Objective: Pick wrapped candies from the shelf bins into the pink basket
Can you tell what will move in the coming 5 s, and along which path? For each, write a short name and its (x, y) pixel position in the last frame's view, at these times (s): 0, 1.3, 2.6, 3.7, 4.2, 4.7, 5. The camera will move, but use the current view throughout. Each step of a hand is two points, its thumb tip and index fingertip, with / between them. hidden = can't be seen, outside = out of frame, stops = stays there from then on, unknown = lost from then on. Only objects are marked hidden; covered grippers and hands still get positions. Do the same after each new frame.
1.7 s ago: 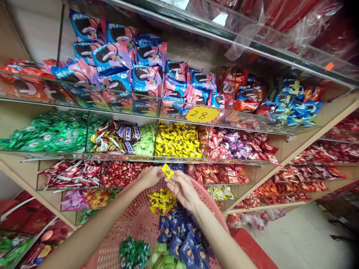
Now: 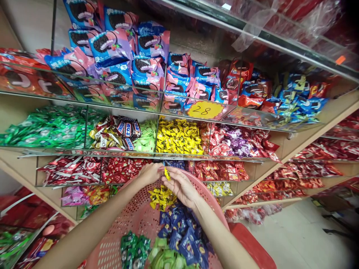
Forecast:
pink perforated plastic basket: (159, 230) (160, 230) (165, 221) (162, 226) stops
yellow wrapped candy: (167, 174) (168, 193) hidden hidden hidden hidden hidden
yellow wrapped candy: hidden hidden (183, 138) (169, 170) (169, 179) stops
right hand: (171, 175)/(168, 169) (173, 199)/(168, 200) (186, 144)/(180, 139) (170, 176)/(171, 170) (171, 185)/(170, 179) (170, 185)/(168, 178) (170, 184)/(170, 181)

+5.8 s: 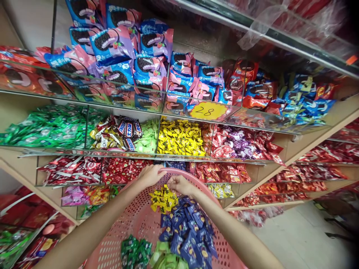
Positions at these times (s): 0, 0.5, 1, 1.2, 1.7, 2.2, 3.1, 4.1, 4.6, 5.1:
pink perforated plastic basket: (161, 230) (161, 229) (161, 227) (162, 226) (166, 223) (166, 224) (161, 228) stops
yellow wrapped candy: hidden hidden hidden hidden hidden (187, 132) (170, 172) (168, 175) (167, 180) (167, 181)
right hand: (167, 186)/(169, 187) (170, 186)/(168, 187) (171, 181)/(168, 182) (174, 160)/(170, 161) (181, 129)/(184, 138) (187, 130)/(187, 138) (176, 168)/(175, 168) (171, 175)/(170, 173) (170, 178)/(169, 177) (169, 178)/(171, 180)

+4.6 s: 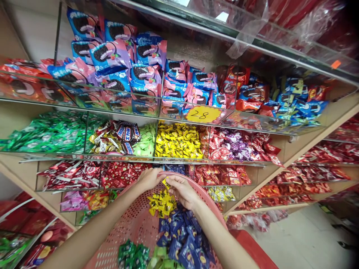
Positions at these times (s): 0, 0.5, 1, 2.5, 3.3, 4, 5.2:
yellow wrapped candy: (165, 183) (165, 184) (165, 186) (158, 193) hidden hidden hidden
yellow wrapped candy: hidden hidden hidden hidden hidden (182, 148) (164, 179)
right hand: (168, 181)/(167, 180) (168, 181)/(169, 183) (167, 183)/(168, 185) (161, 189)/(159, 191) (163, 185)/(161, 184) (182, 148)/(183, 148) (172, 181)/(164, 176)

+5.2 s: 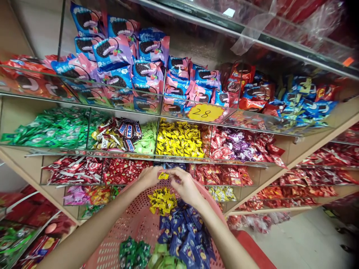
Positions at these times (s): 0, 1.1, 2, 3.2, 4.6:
pink perforated plastic basket: (159, 232) (157, 233) (158, 231) (161, 223) (163, 224)
yellow wrapped candy: (164, 176) (166, 192) (163, 193) hidden hidden
right hand: (172, 179)/(164, 174) (170, 189)/(168, 193) (168, 192)/(165, 194) (181, 147)/(182, 152) (194, 134)/(192, 136)

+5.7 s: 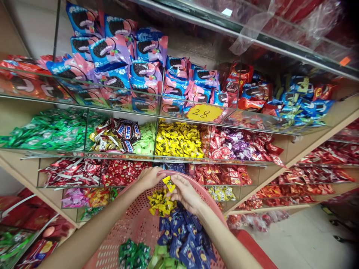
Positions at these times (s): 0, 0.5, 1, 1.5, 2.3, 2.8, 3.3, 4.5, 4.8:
yellow wrapped candy: (169, 184) (169, 186) (170, 184) (170, 184) (171, 179) (171, 179) (167, 189) (166, 192) hidden
left hand: (166, 174)/(162, 175) (164, 175)/(164, 172) (167, 185)/(165, 185) (167, 184)/(164, 185) (167, 180)/(166, 181) (168, 181)/(167, 182) (169, 176)/(167, 179) stops
right hand: (173, 177)/(171, 181) (168, 189)/(168, 182) (168, 187)/(169, 181) (174, 179)/(174, 182) (178, 175)/(176, 179) (176, 178)/(176, 180) (170, 186)/(170, 191) (168, 186)/(167, 191) (181, 163)/(183, 173)

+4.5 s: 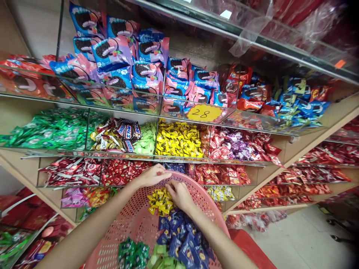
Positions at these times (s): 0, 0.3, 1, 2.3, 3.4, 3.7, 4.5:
yellow wrapped candy: hidden hidden (173, 134) (190, 157) (187, 159) (185, 161) (183, 163)
left hand: (169, 175)/(165, 181) (168, 173)/(165, 179) (167, 174)/(163, 178) (165, 172)/(165, 172) (164, 174)/(167, 170) stops
right hand: (168, 185)/(168, 190) (181, 162)/(184, 172) (173, 137)/(171, 137) (194, 160)/(195, 160) (190, 162)/(191, 159) (188, 162)/(188, 161) (186, 163)/(186, 163)

